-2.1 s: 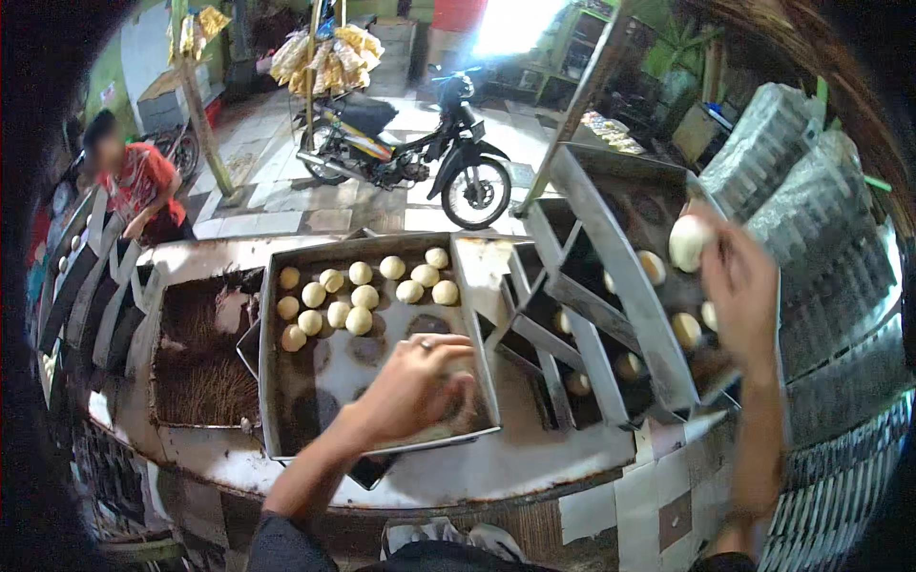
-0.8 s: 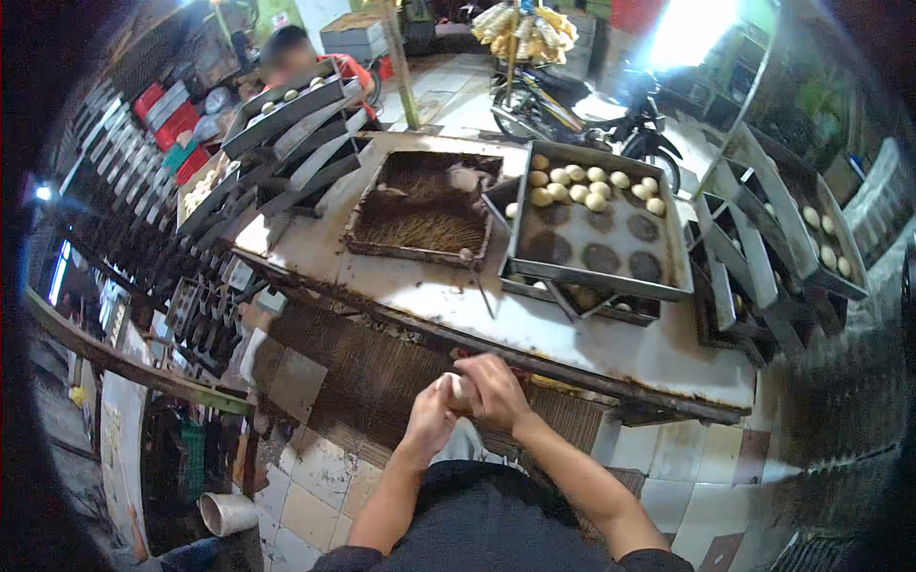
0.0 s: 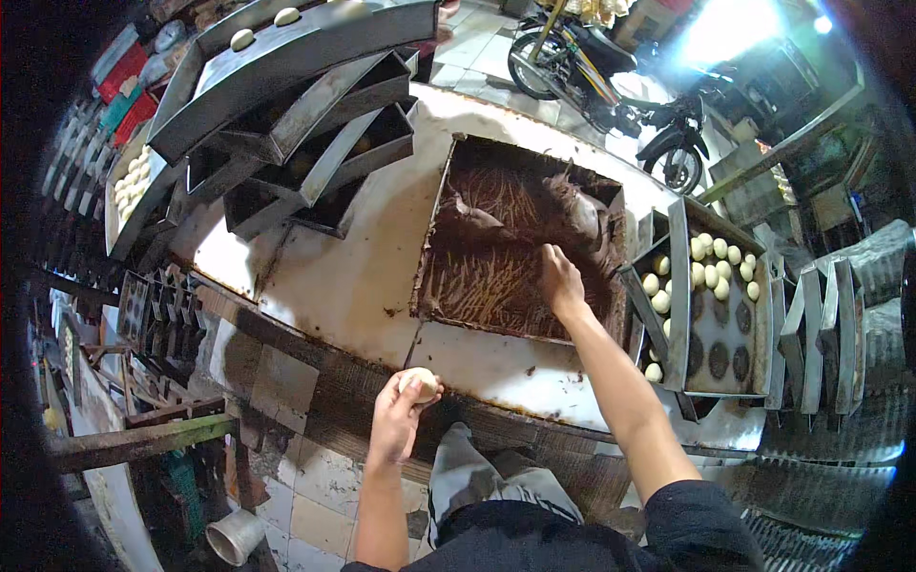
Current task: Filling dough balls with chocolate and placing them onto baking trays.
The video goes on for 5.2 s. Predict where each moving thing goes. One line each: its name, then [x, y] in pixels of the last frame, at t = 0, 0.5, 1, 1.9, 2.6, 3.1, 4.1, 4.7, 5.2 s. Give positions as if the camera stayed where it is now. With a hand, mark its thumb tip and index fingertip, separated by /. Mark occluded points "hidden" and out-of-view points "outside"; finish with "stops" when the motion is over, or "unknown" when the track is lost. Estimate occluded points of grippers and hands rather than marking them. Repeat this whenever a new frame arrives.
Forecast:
dough ball: [419, 385] [553, 347] [610, 456] outside [741, 522] [793, 438] [837, 282] stops
dough ball: [720, 247] [720, 247] [720, 247] [720, 247] [720, 247] [720, 247] [761, 334] [552, 503] [386, 405]
chocolate-coated spoon: [545, 246] [557, 349] [596, 356] [596, 356] [596, 356] [596, 356] [596, 356] [596, 356] [528, 245]
left hand: [419, 379]/[427, 373] [518, 326]/[544, 330] [587, 454]/[577, 415] outside [743, 510]/[733, 510] [813, 472]/[830, 450] [764, 342]/[756, 326] [517, 505]/[530, 480] [373, 390]/[395, 393]
right hand: [551, 268]/[548, 252] [567, 362]/[572, 360] [593, 421]/[592, 386] outside [730, 512]/[735, 506] [813, 465]/[808, 446] [830, 464]/[832, 448] [591, 387]/[605, 366] [545, 269]/[542, 253]

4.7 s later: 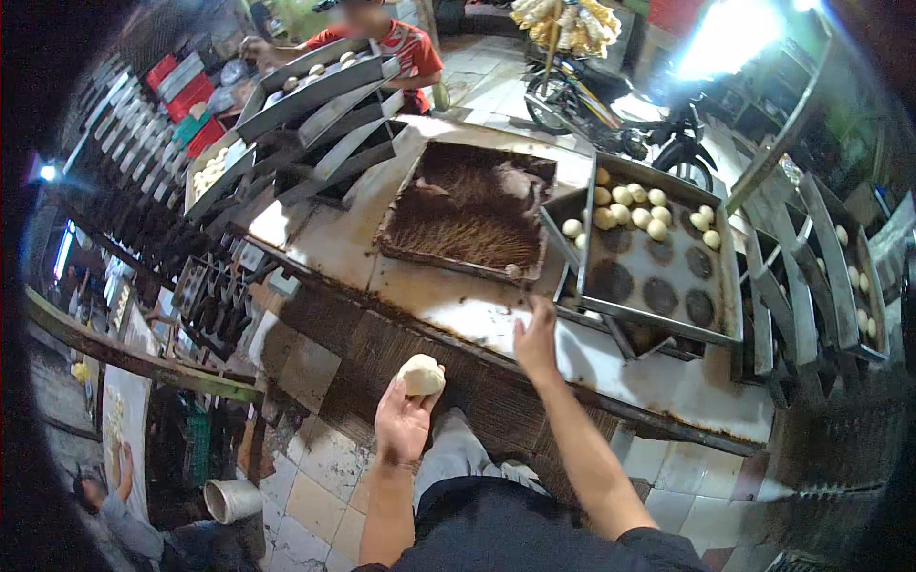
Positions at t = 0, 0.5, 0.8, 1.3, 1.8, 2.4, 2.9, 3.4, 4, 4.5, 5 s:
dough ball: [421, 376] [333, 296] [376, 272] [433, 289] [427, 410] [503, 521] [707, 504] [800, 377] [843, 245] stops
chocolate-coated spoon: [522, 286] [471, 216] [426, 247] [523, 286] [519, 294] stops
left hand: [397, 378]/[420, 368] [329, 290]/[344, 296] [366, 263]/[385, 266] [427, 292]/[440, 282] [423, 405]/[426, 380] [493, 553]/[504, 525] [737, 502]/[726, 500] [822, 447]/[829, 425] [779, 419]/[779, 420] [764, 489]/[747, 499] outside
right hand: [514, 323]/[529, 304] [486, 234]/[483, 222] [446, 255]/[445, 250] [526, 312]/[530, 298] [458, 426]/[445, 416] [513, 536]/[513, 522] [728, 507]/[731, 500] [810, 439]/[801, 420] [862, 237]/[863, 222] [748, 571]/[753, 570] outside

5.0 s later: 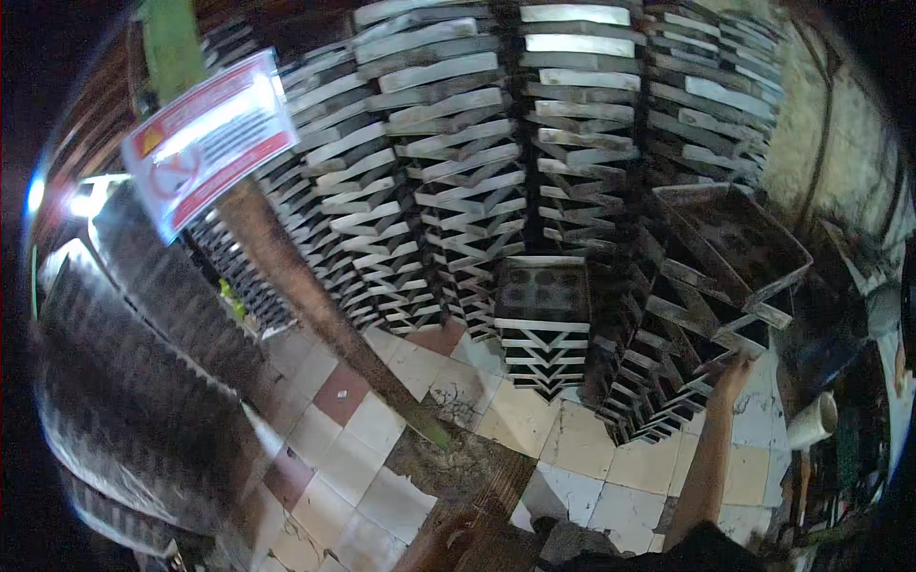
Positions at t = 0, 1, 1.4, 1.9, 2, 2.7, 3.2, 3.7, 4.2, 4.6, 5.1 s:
metal baking tray: [731, 243] [367, 398] hidden hidden hidden hidden hidden hidden hidden hidden hidden
left hand: [473, 528]/[472, 511] outside unknown
right hand: [748, 355]/[748, 355] [481, 514]/[493, 465] outside unknown

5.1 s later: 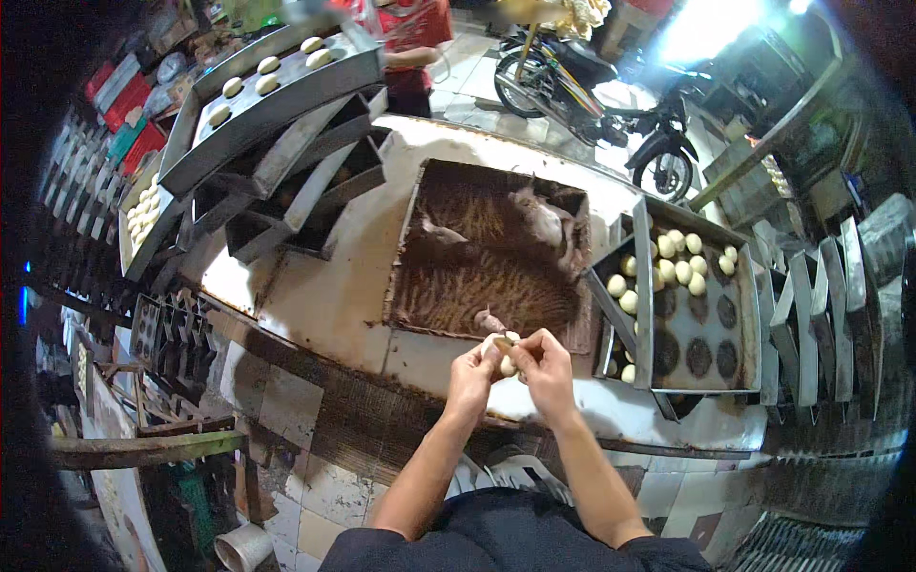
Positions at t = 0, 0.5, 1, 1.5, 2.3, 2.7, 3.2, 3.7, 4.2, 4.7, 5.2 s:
dough ball: [501, 352] [540, 407] [520, 549] [619, 565] [797, 463] [845, 410] [867, 347] stops
dough ball: [697, 285] [697, 285] [697, 285] [697, 285] [697, 285] [697, 285] [691, 288] [707, 458] [520, 463] [388, 365] [468, 351]
chocolate-coated spoon: [495, 329] [565, 368] [565, 368] [565, 368] [565, 368] [565, 368] [565, 368] [565, 368] [560, 354] [516, 256] [504, 370]
left hand: [493, 345]/[503, 343] [551, 422]/[538, 389] [511, 540]/[516, 522] [623, 565]/[629, 547] [773, 462]/[770, 457] [789, 395]/[803, 364] [690, 289]/[688, 281] [690, 444]/[685, 438] [502, 451]/[511, 445] [382, 354]/[397, 357] [430, 344]/[458, 331]
right hand: [516, 347]/[520, 350] [565, 401]/[565, 378] [544, 546]/[542, 535] [628, 560]/[632, 553] [774, 460]/[769, 444] [846, 417]/[850, 398] [873, 403]/[871, 398] [726, 454]/[720, 446] [564, 378]/[572, 360] [521, 271]/[520, 264] [529, 373]/[532, 374]

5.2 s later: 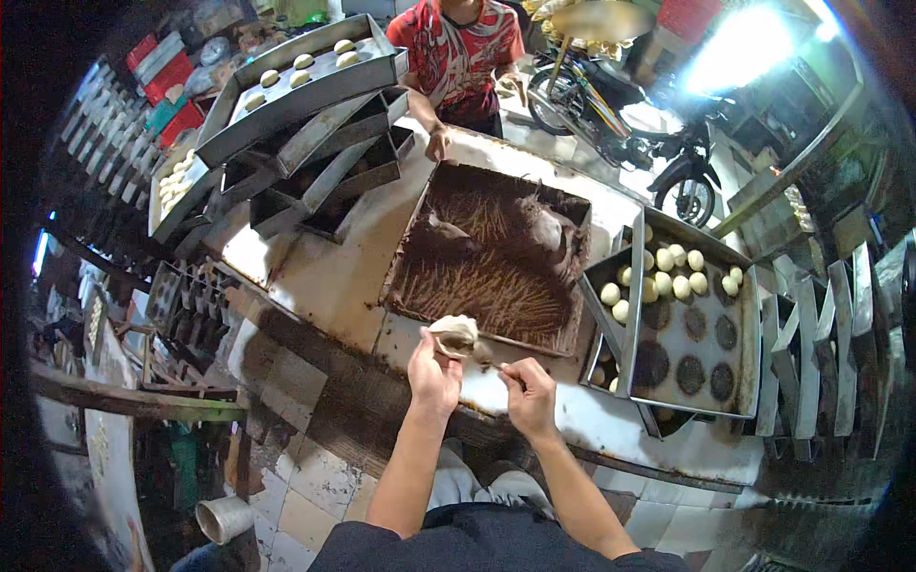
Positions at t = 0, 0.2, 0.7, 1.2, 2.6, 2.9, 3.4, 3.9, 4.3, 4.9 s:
dough ball: [454, 336] [485, 379] [485, 540] outside [879, 430] [874, 419] hidden hidden hidden hidden
dough ball: [698, 283] [698, 283] [698, 283] [698, 283] [698, 283] [709, 316] [728, 410] [496, 446] [415, 361] [437, 320]
chocolate-coated spoon: [488, 360] [552, 359] [552, 359] [552, 359] [552, 359] [552, 359] [552, 359] [552, 359] [526, 256] [497, 336]
left hand: [421, 326]/[448, 317] [488, 386]/[486, 360] [461, 509]/[473, 491] [513, 571]/[529, 557] [764, 378]/[785, 349] [677, 285]/[685, 269] [725, 410]/[729, 396] [480, 440]/[493, 433] [411, 355]/[423, 354] [410, 313]/[436, 306]
right hand: [512, 368]/[515, 369] [554, 379]/[561, 365] [504, 540]/[494, 525] outside [872, 443]/[882, 423] [873, 425]/[875, 417] [776, 479]/[771, 473] [549, 382]/[561, 368] [536, 282]/[535, 269] [519, 359]/[517, 353]

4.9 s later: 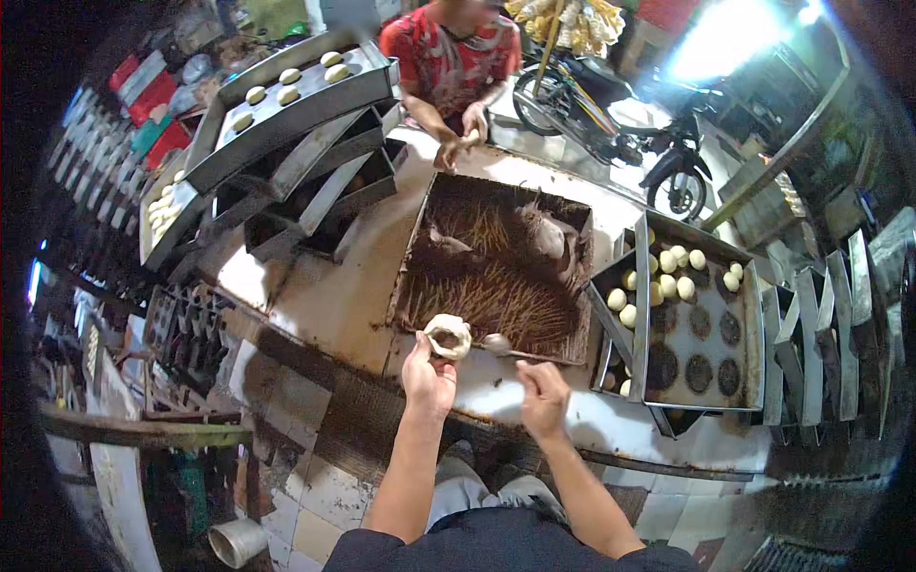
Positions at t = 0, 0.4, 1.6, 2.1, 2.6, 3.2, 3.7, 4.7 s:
dough ball: [447, 337] [517, 423] [634, 563] [769, 509] [870, 421] [882, 341] hidden hidden
dough ball: [686, 287] [686, 287] [686, 287] [686, 287] [698, 296] [717, 310] [583, 483] [440, 329]
chocolate-coated spoon: [508, 350] [559, 369] [559, 369] [559, 369] [559, 369] [559, 369] [559, 369] [539, 280]
left hand: [419, 332]/[444, 323] [532, 451]/[524, 413] [636, 556]/[637, 544] [763, 500]/[762, 493] [715, 329]/[714, 305] [699, 295]/[704, 301] [571, 467]/[587, 461] [447, 341]/[444, 318]
right hand: [531, 371]/[529, 365] [553, 431]/[547, 401] [648, 567]/[648, 562] [763, 496]/[766, 476] [864, 429]/[866, 403] [862, 407]/[863, 399] [607, 443]/[604, 428] [548, 302]/[544, 287]

